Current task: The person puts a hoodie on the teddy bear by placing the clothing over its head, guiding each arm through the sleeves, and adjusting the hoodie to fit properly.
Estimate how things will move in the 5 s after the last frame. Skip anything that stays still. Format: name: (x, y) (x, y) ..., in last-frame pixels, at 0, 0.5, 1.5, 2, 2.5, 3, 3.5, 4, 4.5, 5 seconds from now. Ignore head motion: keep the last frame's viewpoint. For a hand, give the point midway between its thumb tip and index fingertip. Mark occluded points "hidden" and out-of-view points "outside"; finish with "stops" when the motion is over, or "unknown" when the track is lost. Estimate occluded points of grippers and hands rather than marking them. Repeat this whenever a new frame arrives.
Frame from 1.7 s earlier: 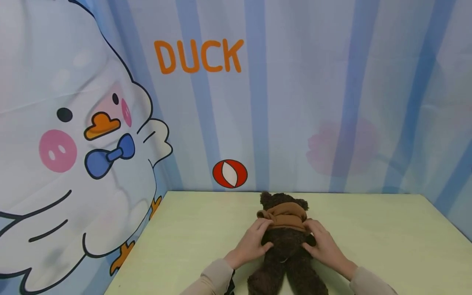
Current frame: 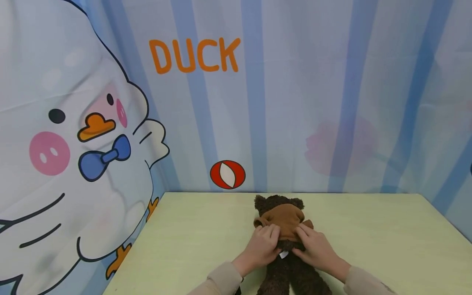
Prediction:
dark brown teddy bear: (285, 240) (286, 241) (283, 229) (286, 229) (283, 236) (284, 237) stops
small tan hoodie: (283, 221) (285, 224) (281, 210) (281, 210) (279, 215) (281, 218) (289, 216) (288, 218) stops
left hand: (277, 233) (275, 234) (258, 219) (266, 219) (262, 224) (257, 224) (265, 222) (270, 223) (273, 224) (279, 231)
right hand: (287, 235) (288, 238) (298, 218) (298, 219) (293, 223) (297, 230) (299, 219) (293, 223) (289, 232) (285, 235)

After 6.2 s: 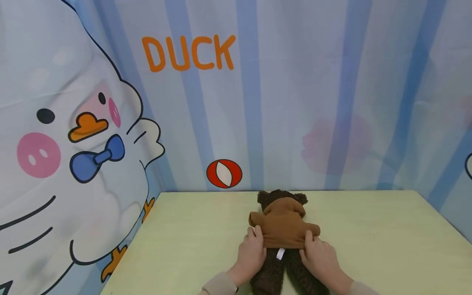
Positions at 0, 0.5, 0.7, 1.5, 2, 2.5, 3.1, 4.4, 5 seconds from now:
dark brown teddy bear: (284, 238) (285, 235) (284, 232) (286, 236) (289, 235) (286, 233) (292, 230) (288, 232) (285, 237)
small tan hoodie: (284, 225) (284, 221) (284, 218) (285, 221) (289, 219) (284, 217) (289, 214) (287, 219) (286, 226)
left hand: (260, 230) (262, 226) (261, 227) (268, 226) (279, 224) (275, 225) (269, 220) (265, 208) (276, 206)
right hand: (297, 235) (301, 227) (303, 224) (300, 225) (291, 230) (300, 224) (308, 228) (304, 212) (288, 208)

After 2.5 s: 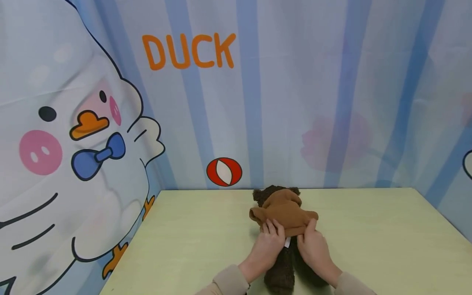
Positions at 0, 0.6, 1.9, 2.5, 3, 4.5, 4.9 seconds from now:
small tan hoodie: (284, 215) (289, 211) (287, 217) (285, 224) (285, 229) (286, 231) (284, 228)
left hand: (275, 223) (269, 218) (265, 206) (276, 203) (272, 204) (274, 208) (269, 207)
right hand: (299, 222) (307, 225) (304, 210) (287, 206) (290, 207) (296, 214) (290, 208)

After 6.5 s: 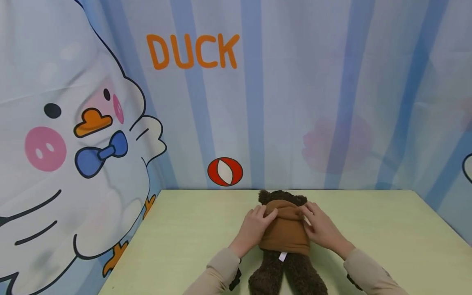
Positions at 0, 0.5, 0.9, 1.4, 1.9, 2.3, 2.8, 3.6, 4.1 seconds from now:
dark brown teddy bear: (285, 239) (284, 240) (284, 240) (285, 231) (281, 228) (278, 228) (280, 230) (283, 230) (284, 231)
small tan hoodie: (285, 229) (285, 230) (285, 231) (280, 216) (275, 217) (273, 216) (277, 218) (280, 221) (282, 222)
left hand: (269, 208) (272, 220) (271, 224) (264, 219) (271, 219) (263, 216) (264, 215) (265, 223) (271, 227)
right hand: (293, 210) (297, 218) (299, 228) (288, 228) (276, 254) (302, 215) (287, 219) (293, 216) (296, 225)

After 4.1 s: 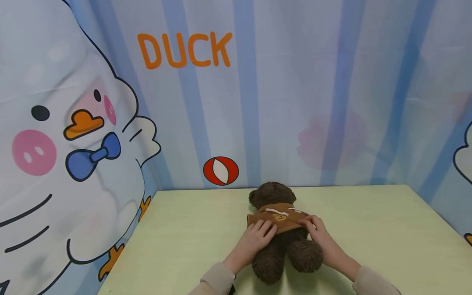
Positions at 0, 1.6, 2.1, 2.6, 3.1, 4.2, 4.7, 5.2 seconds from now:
small tan hoodie: (279, 219) (284, 224) (283, 226) (283, 226) (283, 226) (284, 225) (284, 228) (278, 229)
left hand: (268, 225) (260, 218) (273, 218) (275, 220) (277, 220) (278, 221) (275, 224) (269, 223)

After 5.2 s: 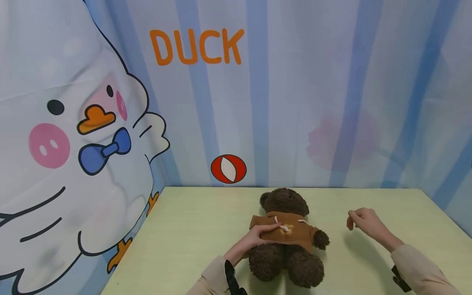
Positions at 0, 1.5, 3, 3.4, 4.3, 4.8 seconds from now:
dark brown teddy bear: (285, 236) (297, 229) (291, 236) (297, 232) stops
small tan hoodie: (285, 230) (294, 223) (291, 232) (297, 227) (296, 232) (295, 231)
left hand: (276, 224) (271, 221) (272, 228) (276, 224) (269, 234) (267, 219)
right hand: (334, 212) (309, 210) (296, 219) (301, 221) stops

